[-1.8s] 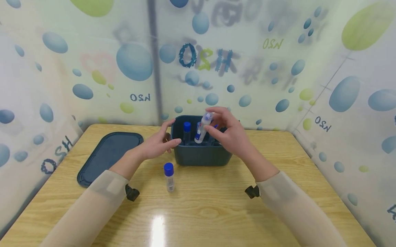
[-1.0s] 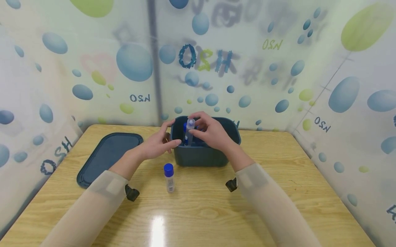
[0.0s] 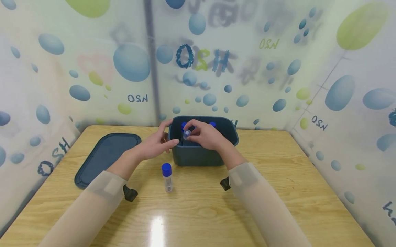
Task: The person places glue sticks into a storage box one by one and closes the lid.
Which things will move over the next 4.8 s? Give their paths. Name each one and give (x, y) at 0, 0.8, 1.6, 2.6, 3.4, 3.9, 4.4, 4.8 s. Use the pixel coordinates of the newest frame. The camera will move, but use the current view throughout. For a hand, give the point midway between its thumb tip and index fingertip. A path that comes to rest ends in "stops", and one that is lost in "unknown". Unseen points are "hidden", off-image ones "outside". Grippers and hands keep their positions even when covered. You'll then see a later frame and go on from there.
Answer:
glue stick with blue cap: (168, 177) (168, 177) (168, 177) (168, 177) (168, 177) (168, 178) (178, 168) (191, 157)
right hand: (182, 134) (182, 135) (183, 132) (167, 150) (163, 171) (163, 172) (175, 162) (190, 149)

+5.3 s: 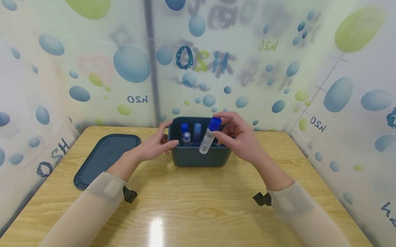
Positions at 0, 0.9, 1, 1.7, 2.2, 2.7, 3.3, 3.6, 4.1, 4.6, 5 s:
glue stick with blue cap: (210, 135) (216, 130) (213, 131) (201, 133) (200, 136) stops
right hand: (211, 126) (214, 120) (212, 121) (198, 126) (197, 133) (197, 136) (196, 136) (196, 137) (196, 136) (196, 132) (204, 123)

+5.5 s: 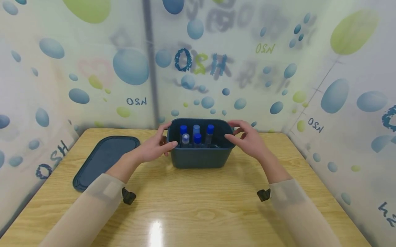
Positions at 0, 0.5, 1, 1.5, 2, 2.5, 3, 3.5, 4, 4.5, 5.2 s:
left hand: (170, 133) (171, 132) (171, 132) (162, 131) (128, 147) (87, 161) (78, 170) (77, 170) (76, 171) (74, 170) (75, 165)
right hand: (224, 129) (229, 137) stops

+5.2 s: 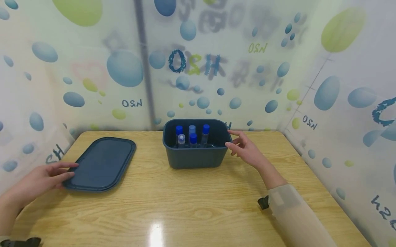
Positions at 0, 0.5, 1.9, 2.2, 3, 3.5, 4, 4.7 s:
dark blue box lid: (101, 164) (101, 161) (119, 137) (127, 128) (157, 107) (178, 100) (194, 103) (196, 114)
left hand: (71, 168) (73, 165) (92, 136) (103, 128) (136, 106) (156, 99) (173, 101) (171, 108)
right hand: (224, 137) (224, 137) (224, 137) (225, 137) (225, 134) (221, 110) (221, 93) (222, 111)

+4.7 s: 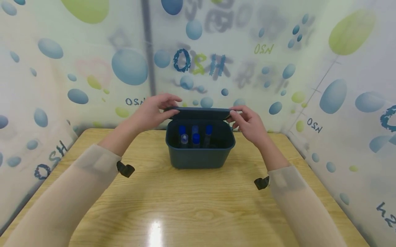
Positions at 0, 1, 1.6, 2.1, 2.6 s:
dark blue box lid: (200, 114) (201, 132) stops
left hand: (176, 108) (176, 147) (175, 150) (175, 151) (168, 131)
right hand: (227, 112) (227, 146) (226, 148) (226, 148) (226, 134)

